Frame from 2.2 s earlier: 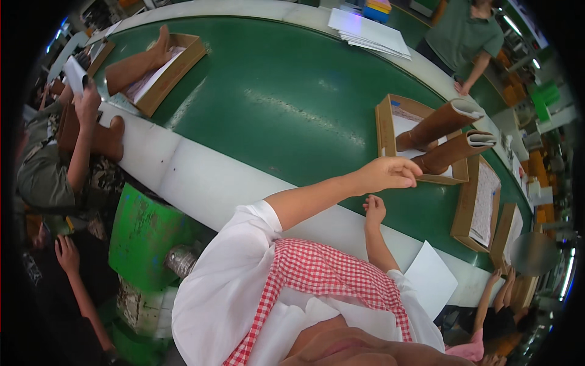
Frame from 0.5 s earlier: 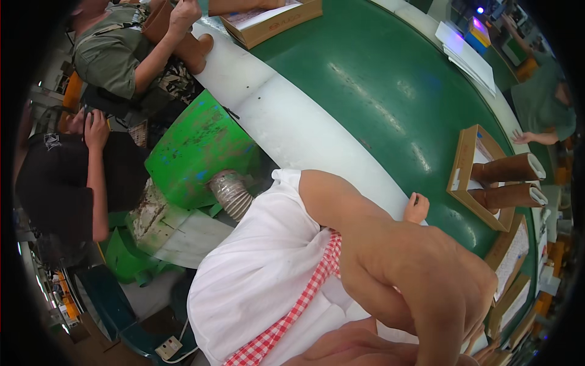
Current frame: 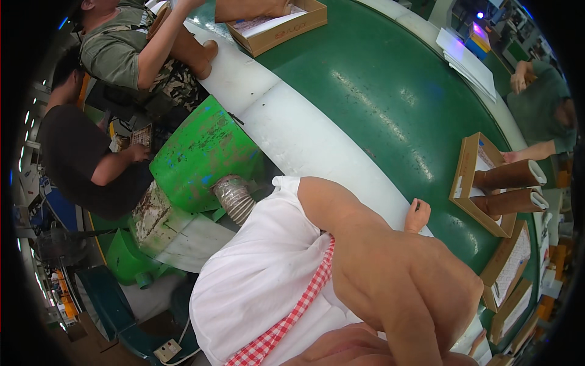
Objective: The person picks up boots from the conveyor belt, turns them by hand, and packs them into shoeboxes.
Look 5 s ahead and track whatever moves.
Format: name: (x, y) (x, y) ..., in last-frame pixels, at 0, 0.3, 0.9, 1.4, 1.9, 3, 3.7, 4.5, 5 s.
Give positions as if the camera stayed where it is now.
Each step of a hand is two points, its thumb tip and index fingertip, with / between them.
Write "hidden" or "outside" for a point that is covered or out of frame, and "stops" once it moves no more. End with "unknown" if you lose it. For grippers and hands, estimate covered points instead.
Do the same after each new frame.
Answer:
left hand: outside outside outside (398, 357)/(445, 349) (365, 314)/(409, 340) (351, 169)/(353, 170) stops
right hand: (415, 200)/(417, 202) (415, 200)/(417, 201) (414, 201)/(417, 202) (415, 201)/(417, 203) (415, 201)/(417, 202) (427, 213)/(429, 214) (436, 223)/(437, 227) stops

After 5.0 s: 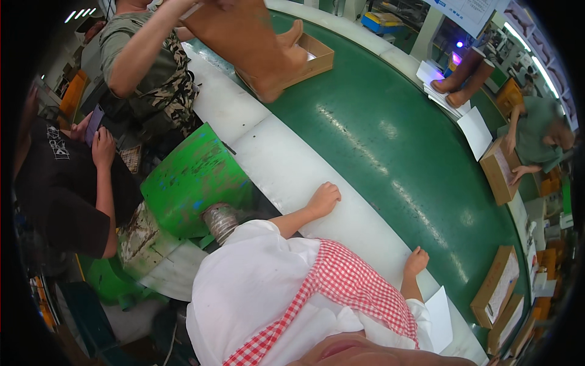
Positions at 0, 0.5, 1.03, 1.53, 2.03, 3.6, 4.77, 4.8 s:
tall brown leather boot: (247, 46) (247, 46) (247, 46) (247, 46) (247, 46) (340, 99) (385, 191) (385, 192)
left hand: (335, 199)/(337, 200) (332, 199)/(335, 200) (339, 203)/(342, 186) (339, 204)/(341, 185) (343, 205)/(344, 184) (338, 125)/(325, 113) (355, 211)/(357, 196) (356, 212)/(358, 197)
right hand: (419, 247)/(418, 252) (417, 248)/(416, 252) (416, 248)/(415, 253) (415, 247)/(414, 253) (418, 249)/(416, 255) (417, 251)/(415, 256) (361, 228)/(379, 215) (364, 226)/(382, 214)

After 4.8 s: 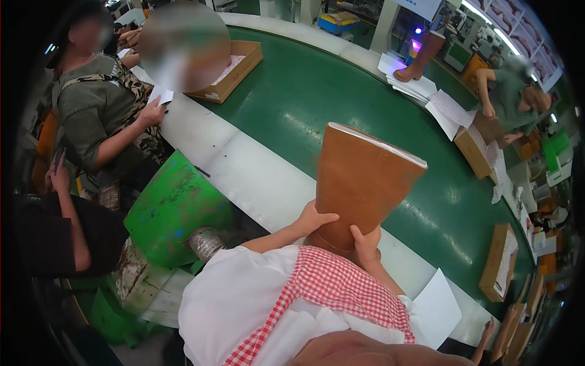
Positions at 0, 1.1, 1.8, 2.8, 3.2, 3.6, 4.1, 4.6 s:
tall brown leather boot: (361, 189) (350, 220) (340, 243) (352, 219) (355, 217) (351, 220) (352, 224) (350, 230)
left hand: (337, 214)/(337, 198) (331, 221)/(334, 203) (323, 232)/(329, 203) (327, 240)/(332, 220) (330, 230)/(334, 213) (329, 230)/(333, 212) (327, 220)/(332, 207) (326, 226)/(331, 211)
right hand: (348, 226)/(364, 211) (402, 227)/(407, 210) (413, 260)/(408, 239) (339, 252)/(350, 234) (346, 249)/(358, 229) (370, 239)/(386, 215) (394, 251)/(400, 218) (401, 257)/(409, 234)

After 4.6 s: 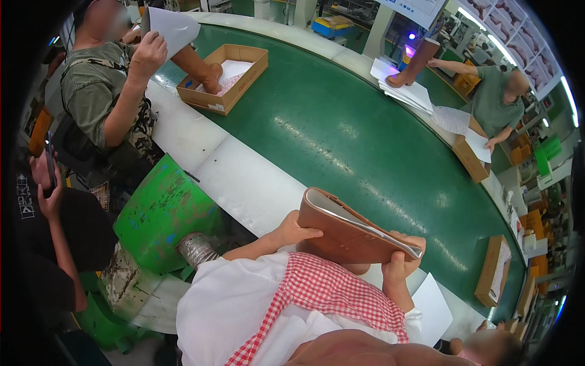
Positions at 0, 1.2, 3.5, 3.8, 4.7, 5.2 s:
left hand: (320, 232)/(325, 217) (317, 234)/(323, 217) (317, 237)/(323, 217) (317, 237)/(323, 215) (317, 227)/(321, 211) (317, 244)/(323, 213)

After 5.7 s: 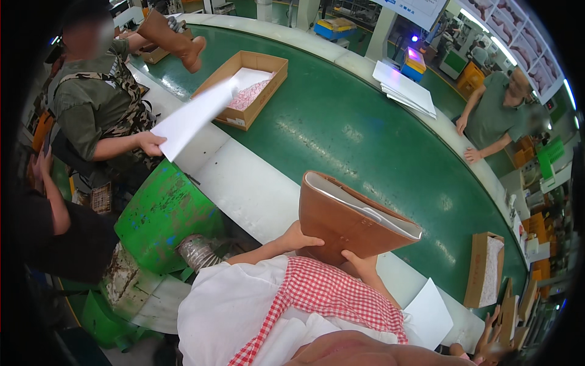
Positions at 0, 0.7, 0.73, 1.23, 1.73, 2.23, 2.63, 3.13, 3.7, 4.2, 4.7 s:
tall brown leather boot: (352, 221) (352, 214) (352, 213) (354, 222) (353, 220) (355, 222) (358, 224) (360, 231) stops
left hand: (322, 242)/(325, 221) (321, 240)/(325, 221) (321, 241)/(325, 222) (321, 252)/(326, 234) (320, 253)/(326, 234) (324, 242)/(329, 223) (329, 242)/(331, 221) unknown
right hand: (341, 254)/(354, 233) (344, 248)/(356, 227) (345, 248)/(356, 228) (346, 254)/(352, 237) (334, 260)/(346, 244) (346, 256)/(354, 235) (350, 251)/(361, 230) (355, 253)/(363, 233) (357, 252)/(366, 233) (357, 252)/(367, 230) unknown

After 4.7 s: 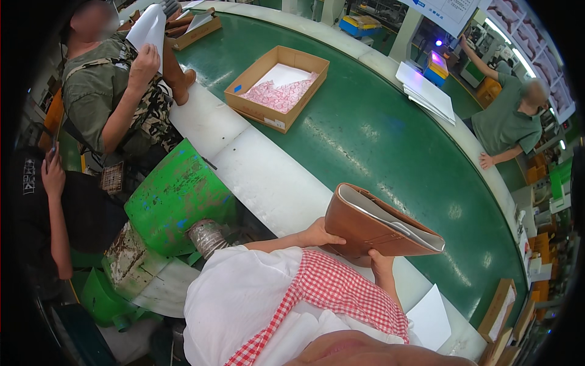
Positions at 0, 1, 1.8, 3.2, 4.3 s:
tall brown leather boot: (375, 228) (375, 226) (376, 226) (372, 230) (410, 216)
open cardboard shoebox with tissue paper: (278, 89) (278, 89) (278, 89) (278, 89) (344, 126)

